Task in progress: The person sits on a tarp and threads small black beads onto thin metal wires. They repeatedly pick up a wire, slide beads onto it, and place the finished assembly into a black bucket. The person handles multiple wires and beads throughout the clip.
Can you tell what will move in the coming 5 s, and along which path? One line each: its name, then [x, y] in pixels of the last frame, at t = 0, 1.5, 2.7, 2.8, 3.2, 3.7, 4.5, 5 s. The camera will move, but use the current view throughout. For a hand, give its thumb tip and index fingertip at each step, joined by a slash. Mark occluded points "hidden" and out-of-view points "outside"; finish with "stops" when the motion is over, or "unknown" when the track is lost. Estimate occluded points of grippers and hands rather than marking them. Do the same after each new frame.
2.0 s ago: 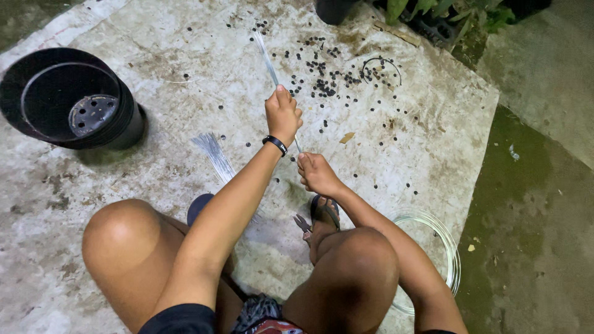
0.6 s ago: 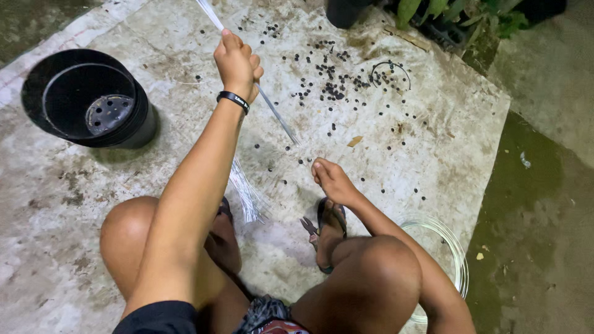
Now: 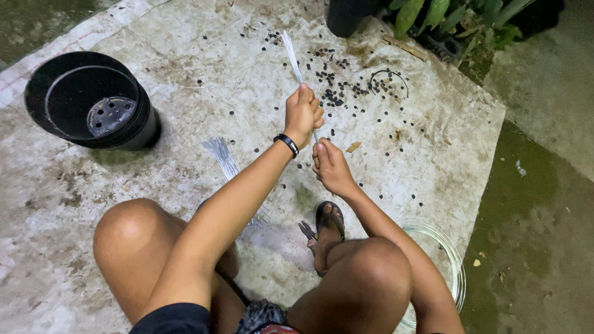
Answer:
thick bundle of cut silver wires: [228, 167] [214, 162] [221, 160] [221, 159] [217, 159] [216, 159] [259, 127] [261, 129]
left hand: [302, 77]/[309, 97] [242, 168]/[214, 178] [241, 176]/[228, 172] [241, 174]/[228, 171] [241, 174]/[230, 176] [242, 169]/[232, 172] [296, 134]/[290, 149] [289, 141]/[287, 153]
right hand: [318, 145]/[315, 158] [238, 191]/[245, 188] [225, 202]/[244, 189] [230, 198]/[244, 187] [224, 201]/[241, 183] [222, 203]/[240, 189] [254, 171]/[259, 156] [287, 151]/[285, 135]

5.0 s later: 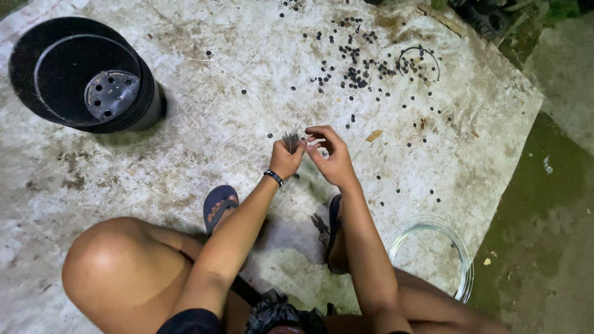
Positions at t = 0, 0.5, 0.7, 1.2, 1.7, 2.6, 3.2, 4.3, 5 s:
thick bundle of cut silver wires: [291, 144] [300, 149] [300, 148] [302, 151] [302, 146] [287, 145] [260, 135] [238, 142] [241, 148]
left hand: [310, 135]/[307, 148] [316, 143]/[312, 153] [316, 141]/[308, 155] [321, 145]/[320, 150] [317, 136]/[312, 149] [270, 75]/[272, 103] [230, 39]/[237, 71] [187, 22]/[202, 59] [201, 28]/[216, 67]
right hand: [308, 149]/[307, 130] [316, 143]/[318, 136] [343, 124]/[345, 120] [306, 147]/[312, 118] [300, 162]/[320, 120] [289, 162]/[287, 160] [268, 160]/[269, 177] [255, 179]/[261, 187] [251, 183]/[253, 202]

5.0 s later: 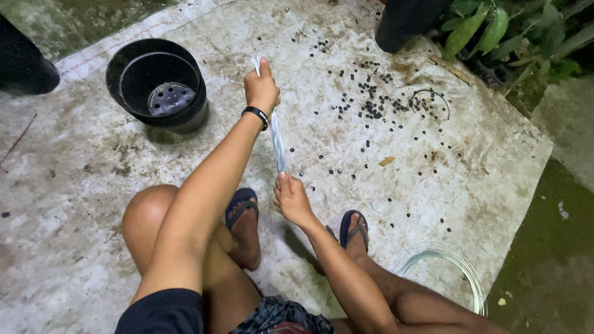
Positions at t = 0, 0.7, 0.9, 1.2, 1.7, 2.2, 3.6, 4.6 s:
thick bundle of cut silver wires: [278, 141] [262, 147] [261, 146] [260, 147] [284, 134] [292, 128] [284, 146] [194, 110]
left hand: [264, 46]/[269, 75] [241, 60]/[245, 71] [236, 54]/[239, 68] [243, 53]/[242, 70] [294, 97]/[292, 124] [307, 106]/[304, 129] [280, 78]/[280, 98] [99, 34]/[130, 72]
right hand: [281, 175]/[280, 192] [274, 181]/[278, 189] [275, 181]/[281, 188] [273, 183]/[276, 190] [283, 166]/[284, 163] [283, 143]/[286, 140] [290, 157]/[288, 159] [214, 159]/[224, 173]

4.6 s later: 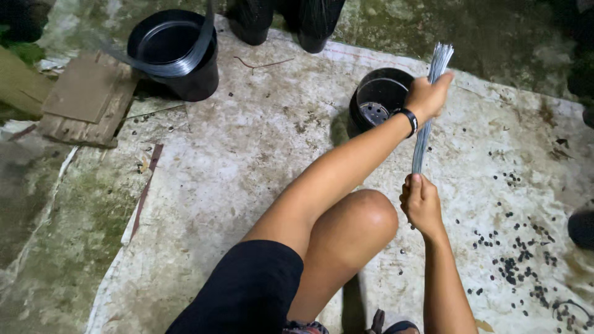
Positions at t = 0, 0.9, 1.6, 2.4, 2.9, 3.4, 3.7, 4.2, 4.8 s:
thick bundle of cut silver wires: [423, 135] [300, 67] [232, 67] [211, 75] [206, 83] [235, 93] [235, 93] hidden hidden
left hand: [461, 60]/[448, 89] outside/[291, 26] [204, 40]/[224, 45] [182, 81]/[177, 87] [180, 77]/[175, 82] [174, 89]/[173, 89] [230, 210]/[230, 217] outside outside
right hand: [415, 175]/[407, 189] [299, 107]/[300, 121] [247, 75]/[247, 72] [214, 67]/[215, 68] [207, 76]/[212, 72] [176, 51]/[182, 40] [231, 113]/[226, 112] [291, 218]/[287, 215] outside

